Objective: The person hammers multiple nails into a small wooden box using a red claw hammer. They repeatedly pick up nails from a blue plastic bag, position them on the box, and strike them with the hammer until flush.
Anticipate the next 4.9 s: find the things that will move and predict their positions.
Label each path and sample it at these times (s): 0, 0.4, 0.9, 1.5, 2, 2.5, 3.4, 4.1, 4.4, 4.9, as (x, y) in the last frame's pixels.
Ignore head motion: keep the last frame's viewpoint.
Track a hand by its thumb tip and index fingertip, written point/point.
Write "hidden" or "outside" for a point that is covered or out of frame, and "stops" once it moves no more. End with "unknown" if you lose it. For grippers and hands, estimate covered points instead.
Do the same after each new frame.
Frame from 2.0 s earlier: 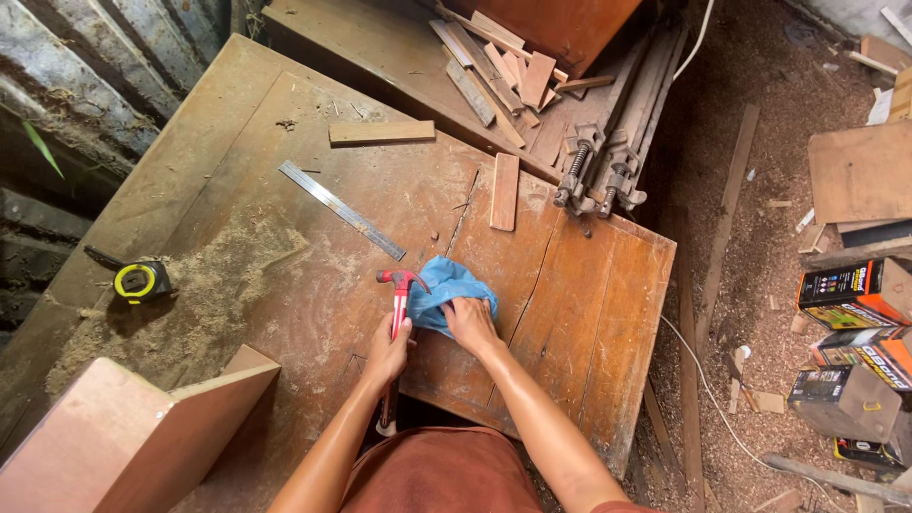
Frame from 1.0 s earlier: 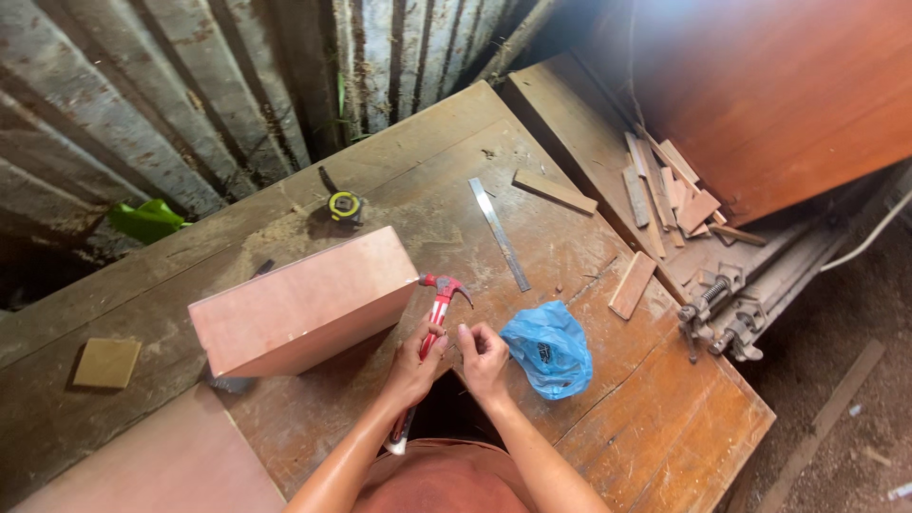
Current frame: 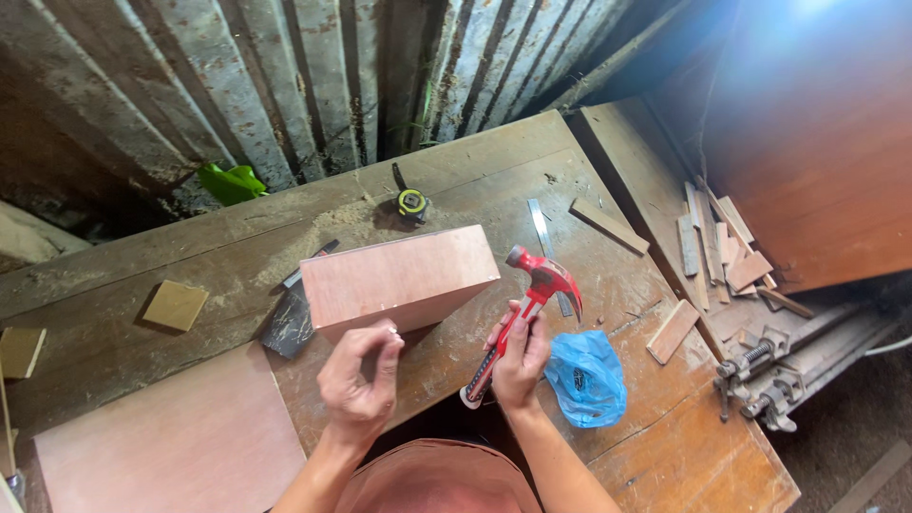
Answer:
red claw hammer: (516, 321) (419, 308) (395, 308) (392, 304) (391, 305) (376, 315) stops
small metal nail: (390, 331) (294, 322) (305, 310) (310, 309) (311, 312) (311, 319) (311, 318) (303, 319) stops
left hand: (395, 342)/(391, 333) (296, 330)/(293, 322) (305, 317)/(310, 309) (309, 317)/(315, 308) (308, 319)/(312, 309) (308, 325)/(309, 316) (302, 325)/(307, 317) (302, 325)/(300, 315) stops
right hand: (520, 320)/(511, 306) (422, 325)/(414, 316) (394, 322)/(391, 322) (394, 318)/(391, 317) (393, 321)/(391, 317) (348, 330)/(351, 308) (332, 327)/(335, 306) stops

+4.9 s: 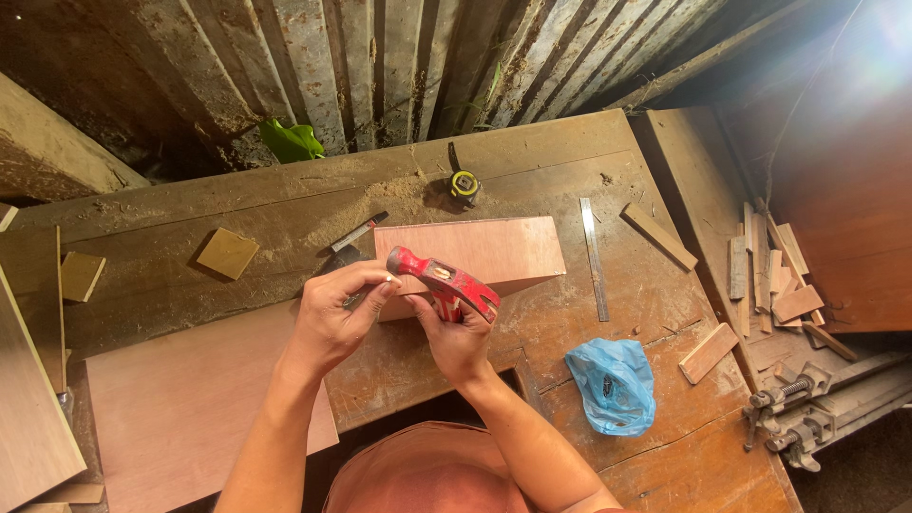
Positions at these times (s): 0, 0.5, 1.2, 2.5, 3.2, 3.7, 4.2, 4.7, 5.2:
red claw hammer: (449, 298) (451, 296) (491, 286) (500, 274) (505, 286) (502, 281) (502, 260) stops
left hand: (392, 286)/(392, 279) (394, 290)/(391, 278) (398, 291)/(396, 279) (398, 296)/(398, 285) (400, 296)/(399, 283) (400, 296)/(403, 282) (407, 306)/(396, 272) (395, 296)/(397, 276) (394, 288)/(380, 242)
right hand: (410, 296)/(423, 284) (416, 298)/(429, 282) (479, 296)/(481, 274) (476, 283)/(483, 261) (476, 301)/(469, 278) (479, 291)/(481, 269) (500, 274)/(497, 253) (511, 271)/(501, 243) (508, 278)/(496, 249)

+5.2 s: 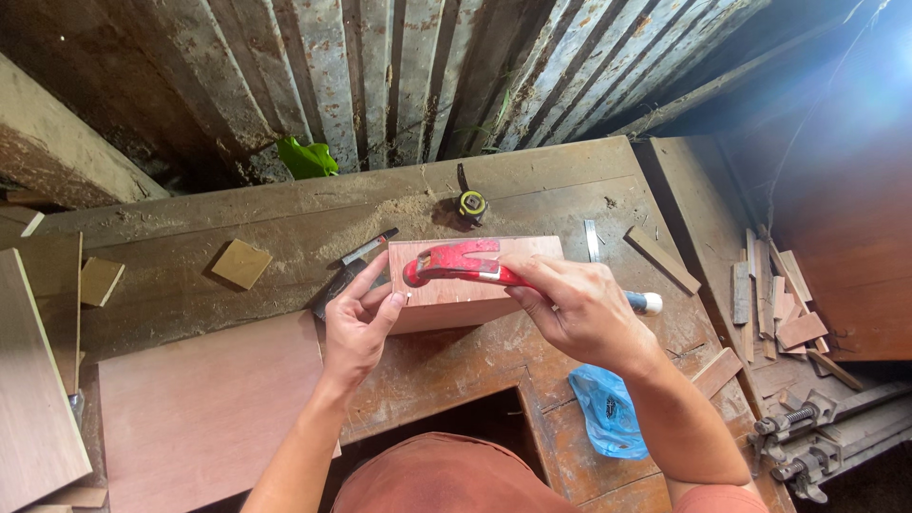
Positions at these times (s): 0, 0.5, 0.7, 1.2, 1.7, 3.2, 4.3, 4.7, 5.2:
red claw hammer: (510, 276) (510, 281) (511, 264) (513, 286) (505, 291) (522, 271) (491, 279) stops
left hand: (401, 297)/(388, 252) (398, 295)/(386, 254) (399, 296)/(387, 255) (399, 296)/(387, 254) (399, 292)/(389, 254) (420, 316)/(417, 290) (394, 298)/(418, 272) (396, 297)/(418, 280) (395, 301)/(417, 281)
right hand: (512, 289)/(502, 261) (507, 295)/(496, 269) (508, 277)/(501, 259) (506, 299)/(491, 274) (493, 304)/(487, 280) (519, 281)/(514, 252) (484, 287)/(480, 264) stops

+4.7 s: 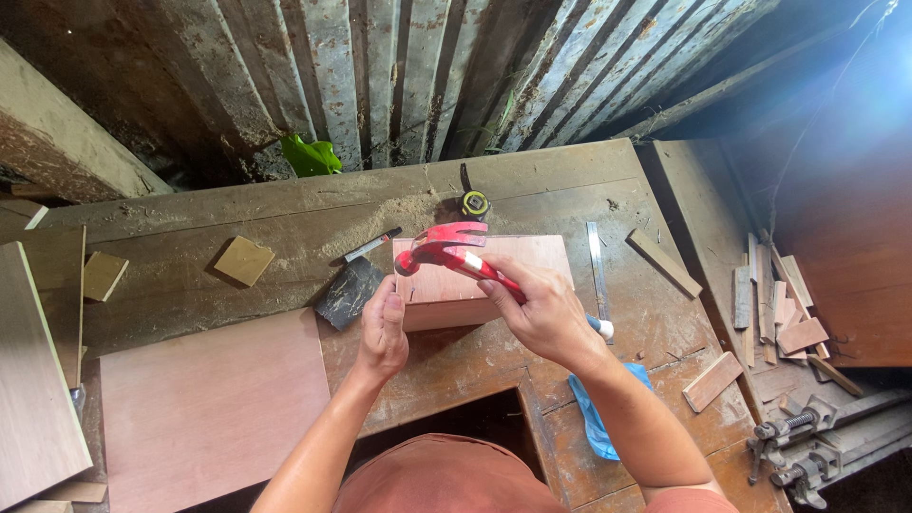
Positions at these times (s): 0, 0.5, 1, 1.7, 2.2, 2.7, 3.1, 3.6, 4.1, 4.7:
red claw hammer: (493, 274) (491, 273) (517, 266) (518, 261) (519, 271) (512, 267) (531, 260) (526, 256) (489, 269) (511, 252)
right hand: (484, 282)/(482, 255) (484, 283)/(481, 256) (516, 283)/(517, 254) (516, 275)/(512, 248) (504, 278)/(492, 255) (506, 278)/(504, 258) (523, 268)/(519, 243) (518, 268)/(522, 240) (484, 280)/(479, 256) (500, 256)/(500, 245)

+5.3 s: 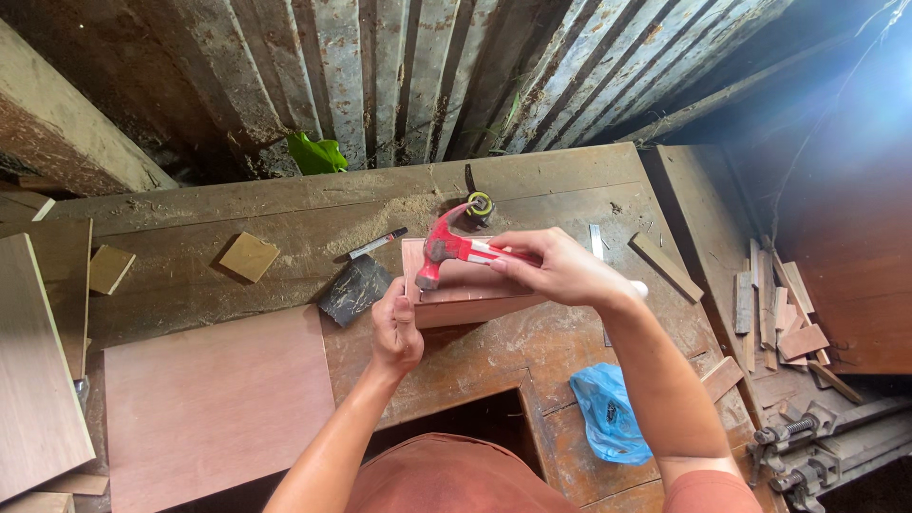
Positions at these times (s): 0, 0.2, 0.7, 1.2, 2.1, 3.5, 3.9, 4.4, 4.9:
red claw hammer: (510, 259) (518, 229) (510, 247) (550, 265) (537, 234) (470, 202) (483, 226) (497, 247) (530, 213)
left hand: (405, 295)/(424, 289) (406, 295)/(426, 280) (406, 294)/(428, 274) (403, 302)/(388, 243) (444, 284)/(433, 269) (450, 308)/(434, 281) (439, 297)/(424, 280) (449, 299)/(426, 278) (445, 304)/(430, 274)
right hand: (497, 264)/(490, 251) (511, 229)/(499, 223) (500, 252)/(494, 245) (519, 284)/(530, 262) (480, 257)/(473, 234) (441, 250)/(446, 251) (447, 264)/(446, 270) (455, 276)/(453, 276) (492, 243)/(482, 235)

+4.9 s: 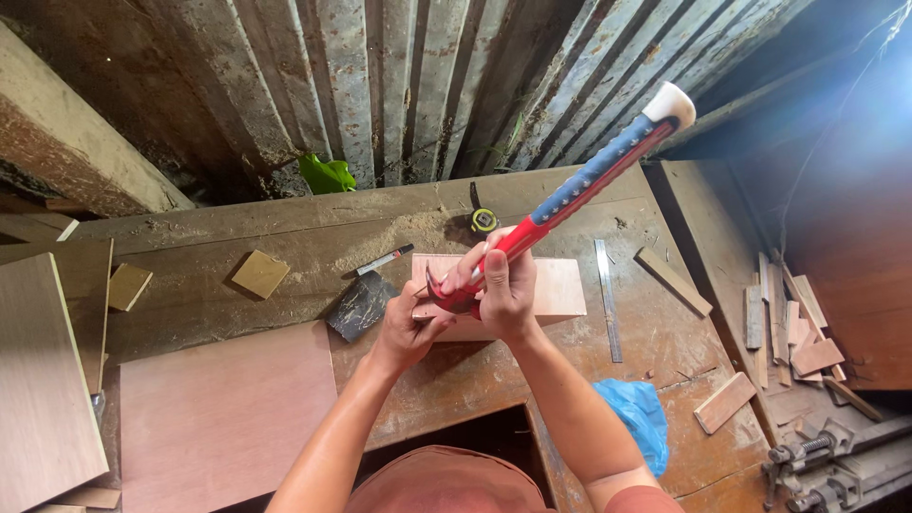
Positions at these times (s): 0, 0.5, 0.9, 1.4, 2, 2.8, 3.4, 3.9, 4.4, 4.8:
red claw hammer: (534, 225) (588, 238) (600, 258) (622, 289) (656, 308) (608, 291) (567, 277) (565, 269) (595, 273) (601, 268)
small metal nail: hidden (462, 290) (477, 306) (494, 334) (513, 323) (518, 304) (460, 283) (416, 266) (425, 272) (422, 276)
left hand: (451, 314)/(438, 285) (447, 314)/(440, 286) (446, 313)/(417, 253) (496, 339)/(492, 327) (505, 323)/(505, 316) (505, 310)/(509, 303) (433, 263)/(439, 259) (416, 276)/(416, 272) (422, 284)/(424, 277) (422, 287)/(426, 281)
right hand: (497, 255)/(488, 247) (554, 257)/(537, 252) (565, 279)/(547, 273) (595, 307)/(573, 302) (618, 320)/(597, 311) (535, 311)/(531, 299) (529, 304)/(514, 308) (541, 287)/(521, 281) (583, 262)/(553, 258) (625, 259)/(573, 243)

